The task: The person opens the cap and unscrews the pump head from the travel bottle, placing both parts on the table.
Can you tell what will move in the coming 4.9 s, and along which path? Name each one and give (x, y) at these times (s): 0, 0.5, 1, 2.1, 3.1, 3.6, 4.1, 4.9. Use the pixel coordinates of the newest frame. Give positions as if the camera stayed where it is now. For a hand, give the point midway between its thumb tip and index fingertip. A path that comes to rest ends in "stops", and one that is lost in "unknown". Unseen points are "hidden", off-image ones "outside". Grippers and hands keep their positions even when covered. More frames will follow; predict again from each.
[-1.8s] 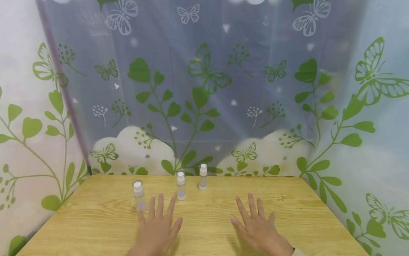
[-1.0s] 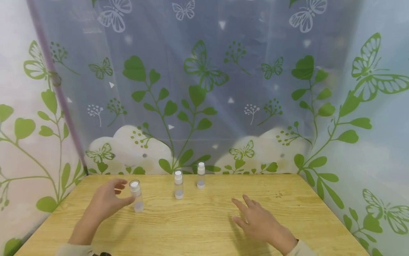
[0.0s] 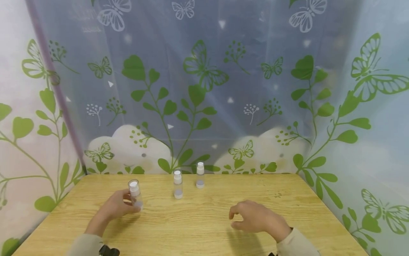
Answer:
clear travel bottle body: (137, 201) (141, 208) (162, 217) (183, 233) (187, 241) (189, 243) stops
clear plastic cap: (134, 187) (145, 188) (178, 205) (199, 227) (203, 236) (205, 238) stops
white pump head: (134, 188) (144, 190) (176, 206) (197, 228) (201, 237) (203, 239) stops
left hand: (143, 199) (150, 201) (170, 216) (187, 232) (190, 239) stops
right hand: (229, 220) (216, 213) (214, 212) (209, 215) (206, 222) (204, 223) (203, 226) (201, 231)

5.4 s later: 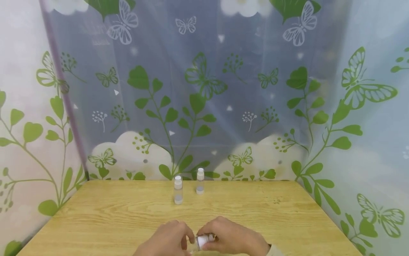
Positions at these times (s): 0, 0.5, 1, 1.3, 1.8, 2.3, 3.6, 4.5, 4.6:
clear travel bottle body: (190, 245) (192, 242) (190, 241) (190, 241) (184, 238) (186, 239) (182, 235) stops
clear plastic cap: (206, 241) (207, 238) (205, 237) (205, 237) (217, 227) (216, 226) (225, 220) (238, 204) (240, 204)
white pump head: (203, 242) (203, 239) (202, 237) (202, 237) (196, 232) (198, 232) (194, 230) stops
left hand: (194, 244) (195, 244) (193, 242) (192, 242) (186, 239) (189, 239) (185, 234) stops
right hand: (199, 238) (200, 234) (199, 234) (198, 234) (211, 223) (211, 223) (220, 216) (233, 201) (235, 200)

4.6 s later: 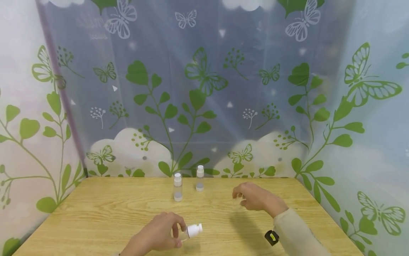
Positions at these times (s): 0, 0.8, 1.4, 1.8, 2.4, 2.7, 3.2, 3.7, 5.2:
clear plastic cap: (240, 201) (240, 196) (230, 194) stops
white pump head: (194, 230) (195, 232) (195, 234) (195, 235) (195, 234) (195, 234) (195, 235) (195, 235) (197, 238)
right hand: (235, 198) (238, 193) (229, 192) (228, 189) (227, 189) (227, 191) (227, 190) (225, 189) (211, 213)

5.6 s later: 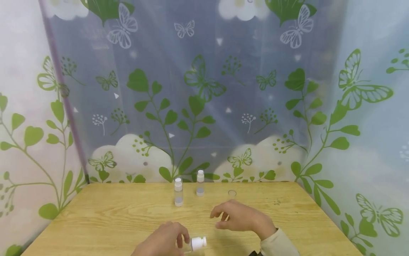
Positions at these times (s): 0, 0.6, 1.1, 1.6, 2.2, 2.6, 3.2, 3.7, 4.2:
right hand: (212, 217) (210, 222) (203, 230) (198, 241) (198, 243) (198, 242) (198, 239) (197, 231) (198, 236)

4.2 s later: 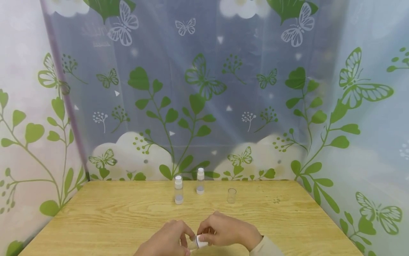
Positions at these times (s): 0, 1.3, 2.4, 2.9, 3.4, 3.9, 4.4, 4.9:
right hand: (198, 233) (198, 233) (197, 230) (198, 231) (198, 231) (197, 224) (197, 228) (199, 232)

